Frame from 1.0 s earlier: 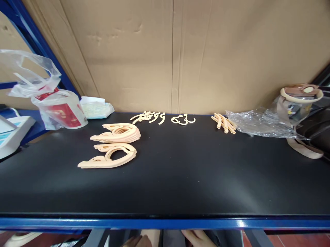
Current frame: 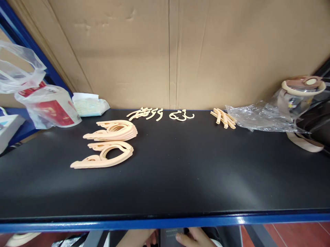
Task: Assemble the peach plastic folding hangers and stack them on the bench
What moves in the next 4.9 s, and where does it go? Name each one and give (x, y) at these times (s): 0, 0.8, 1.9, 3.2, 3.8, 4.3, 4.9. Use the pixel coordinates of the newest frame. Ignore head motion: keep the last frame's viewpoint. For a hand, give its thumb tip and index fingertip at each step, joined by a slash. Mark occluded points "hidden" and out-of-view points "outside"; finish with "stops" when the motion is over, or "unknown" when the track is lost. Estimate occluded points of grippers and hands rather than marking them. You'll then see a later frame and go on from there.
left hand: (164, 220)/(158, 238) (161, 218)/outside unknown
right hand: (176, 238)/(175, 221) (171, 233)/(168, 222) (172, 233)/(167, 221) (171, 233)/(169, 229) (172, 230)/(168, 222) (173, 228)/(169, 219) outside/(193, 246)

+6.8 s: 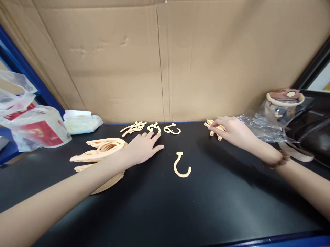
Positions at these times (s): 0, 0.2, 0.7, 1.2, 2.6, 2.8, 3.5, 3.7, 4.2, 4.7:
small peach curved hanger clip: (158, 129) (158, 128) (158, 145) (170, 153) (187, 170) stops
small peach curved hanger clip: (151, 129) (152, 128) (151, 146) (156, 155) (179, 169) stops
long peach hanger arm: hidden hidden hidden hidden (188, 140) (184, 146) stops
left hand: (162, 144)/(159, 133) (164, 142)/(159, 134) (171, 166)/(161, 163) (186, 177)/(184, 164) (174, 147)/(173, 135) (171, 146)/(174, 146) (171, 146)/(173, 143) (171, 146)/(172, 143) (171, 144)/(167, 144) (172, 145)/(168, 144)
right hand: (210, 127)/(214, 133) (212, 128)/(216, 134) (220, 125)/(221, 130) (213, 133)/(215, 131) (199, 139)/(199, 140) (194, 146)/(194, 147) (193, 149)/(189, 145) (194, 149)/(191, 144) (194, 148)/(192, 140) (195, 148)/(195, 143)

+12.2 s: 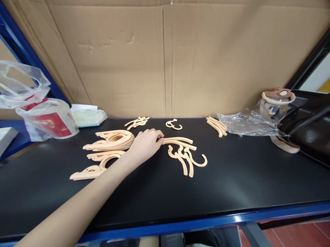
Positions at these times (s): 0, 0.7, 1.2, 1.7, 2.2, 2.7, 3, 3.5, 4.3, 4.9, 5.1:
peach plastic hanger hook: (195, 159) (195, 159) (195, 159) (195, 159) (195, 159) (195, 159) (193, 155) (192, 133) (196, 137) (196, 136) (191, 139)
long peach hanger arm: (179, 143) (179, 143) (180, 142) (179, 139) (175, 129) (163, 106) (167, 116) (160, 127) (163, 142) stops
long peach hanger arm: (178, 139) (178, 139) (178, 139) (184, 137) (183, 140) stops
left hand: (162, 138)/(163, 138) (162, 137)/(164, 136) (167, 139)/(169, 139) (163, 134)/(168, 138) (160, 118)/(164, 127) (164, 120)/(161, 119) (161, 114)/(160, 115) (172, 128)/(168, 128) (187, 146)/(178, 149) (195, 152)/(174, 153) (196, 156)/(174, 155)

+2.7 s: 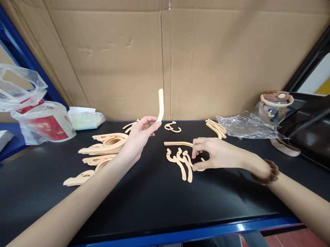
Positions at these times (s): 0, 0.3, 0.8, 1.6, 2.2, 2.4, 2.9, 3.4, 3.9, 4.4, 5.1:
peach plastic hanger hook: (194, 162) (192, 159) (191, 136) (195, 141) (194, 140) (190, 143) (188, 145) (191, 146) (195, 144) (190, 155) (167, 110)
long peach hanger arm: (161, 109) (165, 119) (157, 131) (161, 146) (161, 146) (162, 148) (164, 148) (166, 149) (167, 150) (164, 154) (157, 132)
long peach hanger arm: (180, 143) (180, 143) (180, 143) (180, 143) (180, 143) (180, 143) (180, 143) (180, 143) (180, 143) (180, 143) (187, 126)
left hand: (162, 123)/(159, 122) (159, 117)/(158, 118) (170, 131)/(165, 132) (186, 150)/(176, 153) (193, 157)/(171, 157) (195, 161)/(172, 160) (194, 158)/(171, 164) (195, 162)/(183, 161) (197, 165)/(183, 158) (195, 171)/(182, 162) (175, 128)/(173, 126)
right hand: (193, 167)/(195, 161) (197, 162)/(198, 165) (200, 134)/(200, 137) (193, 145)/(188, 142) (190, 147)/(189, 147) (188, 152)/(187, 152) (188, 155)/(186, 157) (191, 153)/(190, 155) (193, 154)/(191, 154) (188, 165)/(188, 167) (199, 132)/(201, 139)

